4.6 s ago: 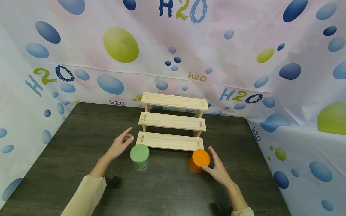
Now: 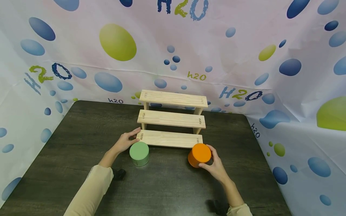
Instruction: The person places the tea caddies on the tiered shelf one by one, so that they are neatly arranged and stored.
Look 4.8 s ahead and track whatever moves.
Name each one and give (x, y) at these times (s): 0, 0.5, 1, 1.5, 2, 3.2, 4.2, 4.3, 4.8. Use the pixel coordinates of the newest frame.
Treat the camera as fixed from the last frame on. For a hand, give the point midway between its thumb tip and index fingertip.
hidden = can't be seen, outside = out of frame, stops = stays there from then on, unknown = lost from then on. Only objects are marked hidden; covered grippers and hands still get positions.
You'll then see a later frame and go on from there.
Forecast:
orange round tea caddy: (200, 155) (200, 153) (199, 151) (199, 149) (199, 146) (198, 141) (197, 139) stops
right hand: (202, 155) (203, 152) (202, 150) (201, 148) (201, 145) (201, 140) (199, 137) stops

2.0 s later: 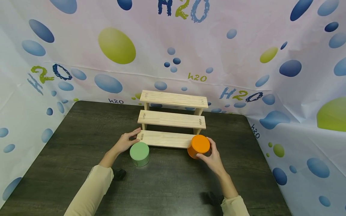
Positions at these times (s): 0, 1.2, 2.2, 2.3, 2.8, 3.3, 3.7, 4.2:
orange round tea caddy: (199, 147) (199, 143) (197, 140) stops
right hand: (201, 146) (201, 141) (199, 138) stops

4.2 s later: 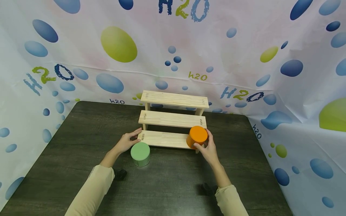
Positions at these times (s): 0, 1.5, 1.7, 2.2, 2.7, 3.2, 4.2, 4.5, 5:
right hand: (200, 136) (202, 147) (202, 148) (200, 151) (199, 153) (196, 153) (184, 154) (180, 154) (173, 154)

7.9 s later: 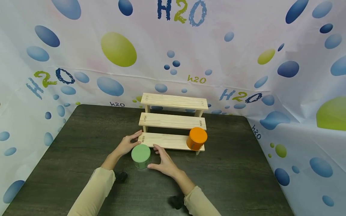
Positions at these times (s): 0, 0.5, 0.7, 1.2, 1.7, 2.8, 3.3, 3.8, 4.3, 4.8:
right hand: (150, 155) (147, 156) (146, 156) (144, 156) (143, 155) (142, 155) (142, 154) (141, 155) (142, 155) (144, 154)

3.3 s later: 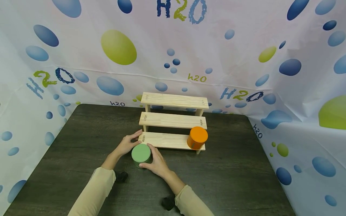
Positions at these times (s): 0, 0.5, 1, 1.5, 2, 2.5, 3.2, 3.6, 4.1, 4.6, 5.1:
green round tea caddy: (142, 156) (142, 156) (142, 156) (145, 156) (147, 152) (150, 147) (153, 143) (152, 142) (152, 140) (153, 138) (154, 137)
right hand: (142, 154) (141, 154) (143, 154) (145, 154) (148, 150) (152, 146) (154, 141) (154, 139) (154, 138) (154, 136) (155, 135)

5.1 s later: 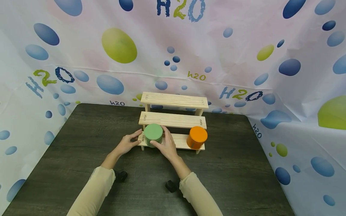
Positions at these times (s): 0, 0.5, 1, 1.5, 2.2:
right hand: (155, 134) (156, 132) (157, 133) (158, 133) (163, 136)

